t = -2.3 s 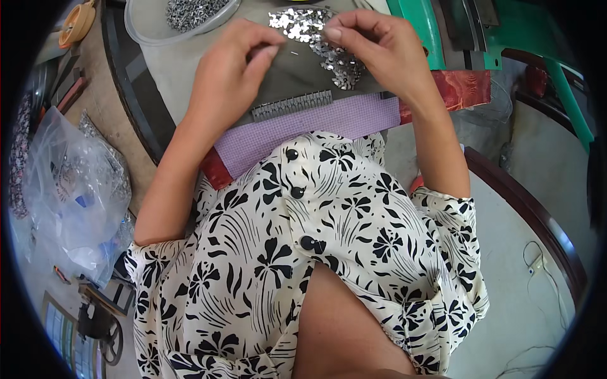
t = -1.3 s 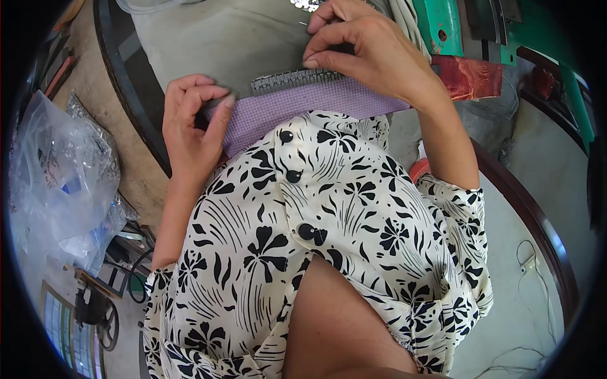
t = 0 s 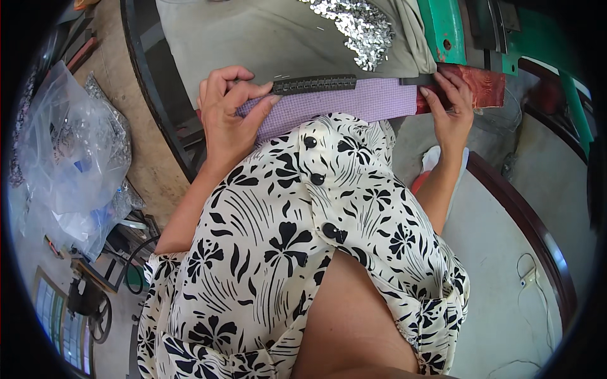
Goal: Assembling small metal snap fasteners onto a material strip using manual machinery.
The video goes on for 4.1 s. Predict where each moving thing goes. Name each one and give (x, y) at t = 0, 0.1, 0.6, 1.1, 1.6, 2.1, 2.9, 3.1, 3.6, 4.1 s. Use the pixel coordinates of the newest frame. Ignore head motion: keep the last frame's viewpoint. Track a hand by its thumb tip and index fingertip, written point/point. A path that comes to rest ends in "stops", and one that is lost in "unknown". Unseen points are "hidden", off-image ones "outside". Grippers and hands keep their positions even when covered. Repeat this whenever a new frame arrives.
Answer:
slotted dark metal jig: (314, 84) (314, 84) (315, 83) (315, 84) (314, 83) (303, 90) (300, 82) (300, 81) (310, 100) (433, 48)
flat gray metal cover bar: (419, 81) (420, 82) (426, 88) (421, 88) (388, 67) (301, 80) (303, 83) (303, 87) (310, 96) (432, 45)
left hand: (273, 101)/(267, 88) (272, 100)/(267, 87) (270, 101)/(265, 86) (270, 102)/(263, 87) (267, 101)/(262, 85) (261, 83)/(251, 87) (270, 88)/(258, 92) (271, 94)/(259, 95) (270, 115)/(265, 96) (382, 12)/outside
right hand: (424, 89)/(435, 71) (430, 90)/(439, 74) (429, 101)/(439, 88) (427, 106)/(435, 88) (401, 87)/(411, 65) (331, 86)/(331, 68) (334, 93)/(332, 73) (334, 95)/(331, 74) (348, 100)/(351, 80) (444, 81)/(465, 72)

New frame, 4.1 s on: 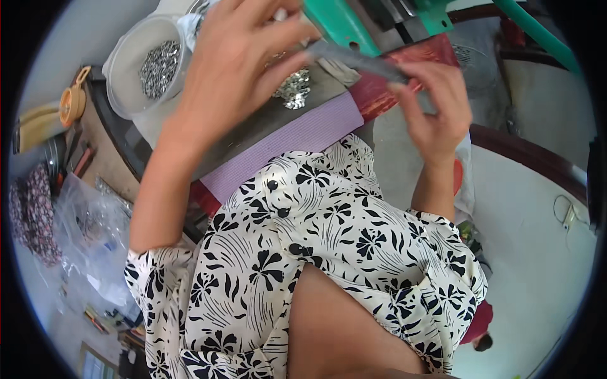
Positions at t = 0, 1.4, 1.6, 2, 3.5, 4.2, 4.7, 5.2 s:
slotted dark metal jig: (357, 63) outside outside outside hidden hidden hidden (360, 0)
flat gray metal cover bar: (358, 60) outside outside outside outside stops
green press handwheel: (541, 33) (541, 33) (541, 33) (541, 33) (566, 95) (569, 93) (581, 112) (564, 86)
left hand: (298, 55)/(311, 31) (367, 39)/(406, 19) (363, 44)/(392, 20) (370, 47)/(392, 13) outside outside outside (341, 34)/outside
right hand: (389, 84)/(403, 67) (411, 0)/outside outside outside unknown

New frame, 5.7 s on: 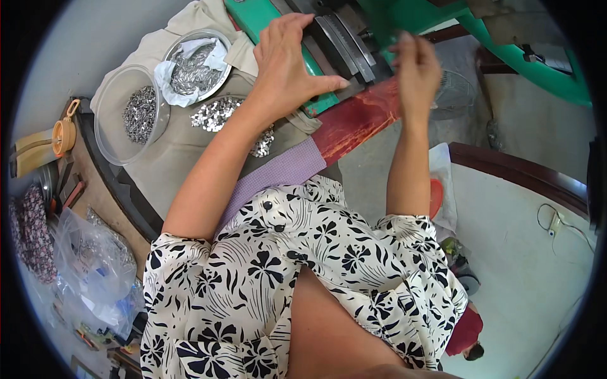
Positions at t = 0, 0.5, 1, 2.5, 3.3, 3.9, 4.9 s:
slotted dark metal jig: (343, 46) (343, 46) (373, 89) (262, 190) (268, 186) stops
flat gray metal cover bar: (349, 44) (349, 44) (378, 94) (320, 149) (300, 171) stops
left hand: (338, 84)/(308, 17) (331, 78)/(311, 13) (339, 83)/(339, 71) (258, 186)/(255, 183) (242, 181)/(235, 175) (242, 172)/(238, 167) (50, 228)/(45, 225)
right hand: (411, 37)/(414, 40) (372, 53)/(381, 58) (396, 126)/(399, 119) (337, 129)/(345, 122) (256, 131)/(259, 125) (239, 135)/(233, 121) (250, 148)/(242, 132)

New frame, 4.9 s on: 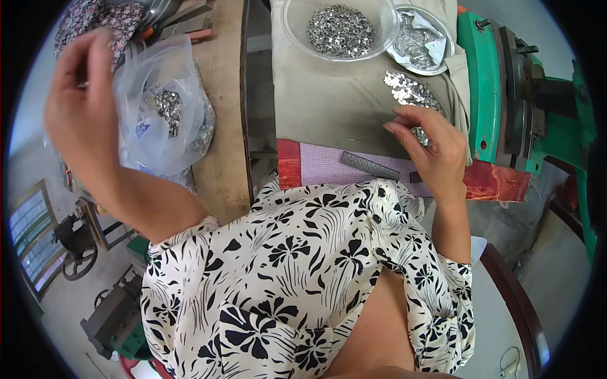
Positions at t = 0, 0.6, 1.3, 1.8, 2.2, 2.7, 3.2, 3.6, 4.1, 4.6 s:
left hand: (131, 39)/(124, 34) (101, 43)/(113, 28) (358, 166)/(361, 149) (374, 104)/(377, 96) (364, 120)/(364, 113) (359, 116)/(360, 111) (354, 161)/(355, 154) (352, 161)/(354, 154) (360, 113)/(366, 106) (371, 105)/(370, 98)
right hand: (393, 125)/(401, 109) (413, 120)/(418, 111) (391, 118)/(398, 101) (411, 129)/(419, 128) (398, 114)/(405, 113) (378, 164)/(380, 158) (397, 121)/(403, 117) (371, 164)/(375, 160) (397, 124)/(401, 119) (398, 131)/(406, 130)

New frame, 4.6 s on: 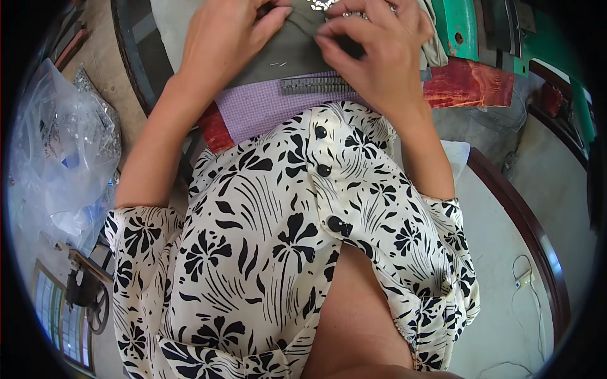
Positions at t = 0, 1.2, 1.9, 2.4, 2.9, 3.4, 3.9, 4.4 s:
left hand: (279, 16)/(274, 9) (215, 78)/(216, 68) (265, 52)/(265, 44) (290, 15)/(293, 6) (282, 35)/(280, 26) (301, 85)/(301, 78) (307, 90)/(304, 80) (299, 93)/(299, 81)
right hand: (322, 34)/(333, 30) (325, 85)/(324, 81) (322, 88)/(325, 81) (322, 29)/(328, 24) (341, 86)/(339, 79) (334, 89)/(332, 80) (322, 16)/(334, 11) (341, 91)/(344, 85)

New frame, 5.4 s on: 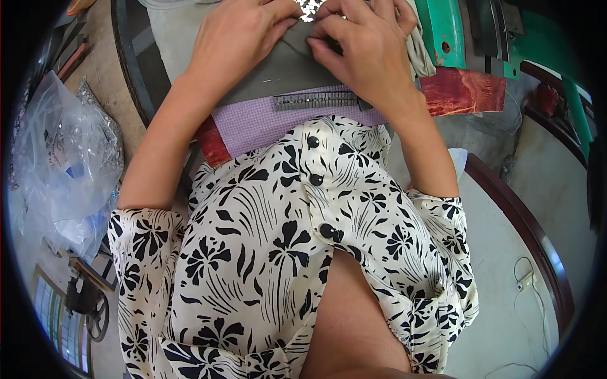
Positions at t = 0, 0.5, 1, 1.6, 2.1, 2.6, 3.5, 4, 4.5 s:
left hand: (300, 24)/(297, 15) (286, 46)/(283, 38) (278, 53)/(285, 44) (274, 50)/(268, 44) (245, 48)/(256, 37) (270, 43)/(269, 35) (332, 97)/(328, 91) (256, 97)/(252, 75) (272, 108)/(272, 97)
right hand: (316, 30)/(325, 27) (343, 105)/(346, 100) (329, 47)/(339, 40) (328, 35)/(335, 28) (317, 27)/(327, 22) (330, 38)/(335, 30) (352, 97)/(351, 91) (346, 52)/(350, 43) (343, 59)/(348, 50)

